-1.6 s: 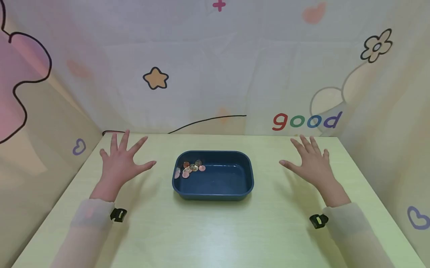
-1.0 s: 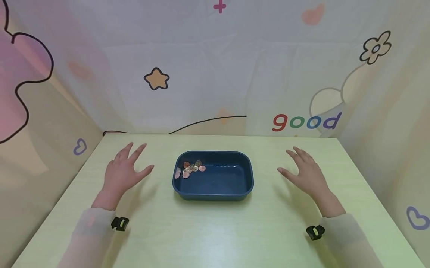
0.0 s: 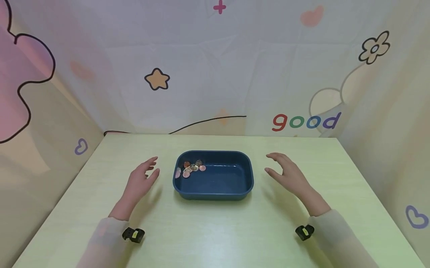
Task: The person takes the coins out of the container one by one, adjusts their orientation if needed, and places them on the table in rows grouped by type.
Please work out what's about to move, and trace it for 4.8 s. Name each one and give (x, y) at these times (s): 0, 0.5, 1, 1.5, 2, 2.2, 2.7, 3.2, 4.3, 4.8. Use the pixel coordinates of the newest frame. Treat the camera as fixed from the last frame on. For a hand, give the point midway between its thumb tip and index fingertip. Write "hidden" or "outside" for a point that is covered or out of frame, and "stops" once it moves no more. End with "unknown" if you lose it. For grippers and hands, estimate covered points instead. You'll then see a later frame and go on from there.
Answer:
left hand: (164, 161) (171, 161) (173, 158) (175, 155) (180, 156) (182, 157) stops
right hand: (266, 160) (253, 157) (239, 151) (222, 146) (209, 152) (206, 154) (201, 158) (199, 160) (198, 167) (200, 169)

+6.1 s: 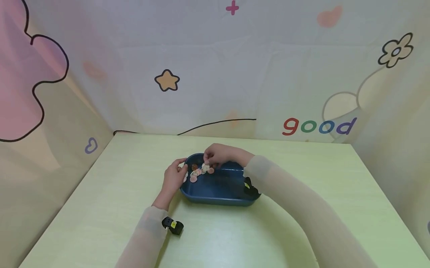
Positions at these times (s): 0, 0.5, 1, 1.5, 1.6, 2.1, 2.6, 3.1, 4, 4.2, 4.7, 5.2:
gold coin: (206, 167) (213, 163) (229, 165) (244, 166) (246, 166) (253, 170) (261, 173) (268, 175) stops
right hand: (210, 162) (217, 160) (231, 161) (246, 163) (248, 162) (254, 166) (261, 169) (268, 171) stops

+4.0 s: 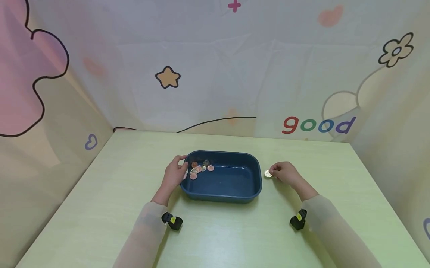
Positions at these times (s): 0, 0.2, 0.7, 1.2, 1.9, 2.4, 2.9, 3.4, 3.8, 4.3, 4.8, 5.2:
right hand: (268, 170) (269, 171) (269, 172) (268, 172) (270, 163) (262, 148) (245, 145) (230, 147) (217, 152) (207, 159) (202, 165) (199, 168)

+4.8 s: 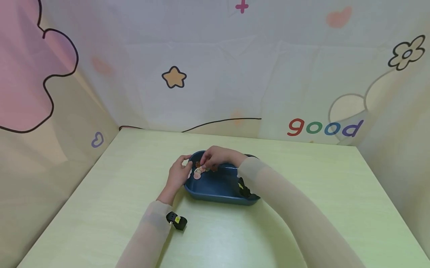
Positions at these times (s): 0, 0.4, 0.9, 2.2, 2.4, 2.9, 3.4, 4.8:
copper coin: (197, 176) (197, 176) (197, 176) (206, 164) (217, 164) (252, 171) (268, 181) (274, 192)
right hand: (206, 165) (203, 168) (201, 172) (210, 160) (221, 160) (252, 167) (267, 177) (274, 188)

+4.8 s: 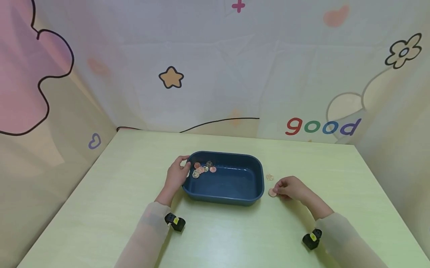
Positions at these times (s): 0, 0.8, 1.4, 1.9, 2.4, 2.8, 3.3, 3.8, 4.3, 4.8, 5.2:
right hand: (273, 188) (273, 188) (273, 188) (276, 178) (268, 158) (255, 152) (235, 150) (219, 157) (215, 166) (214, 170) (212, 173)

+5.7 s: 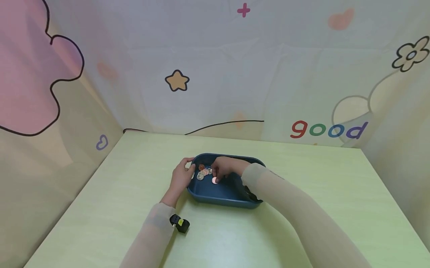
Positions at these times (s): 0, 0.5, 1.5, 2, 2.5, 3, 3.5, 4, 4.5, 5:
copper coin: (215, 180) (215, 180) (228, 161) (244, 166) (260, 177) (277, 188) (290, 195) (296, 197) stops
right hand: (218, 177) (218, 173) (230, 158) (245, 162) (260, 172) (276, 183) (289, 188) (294, 191) stops

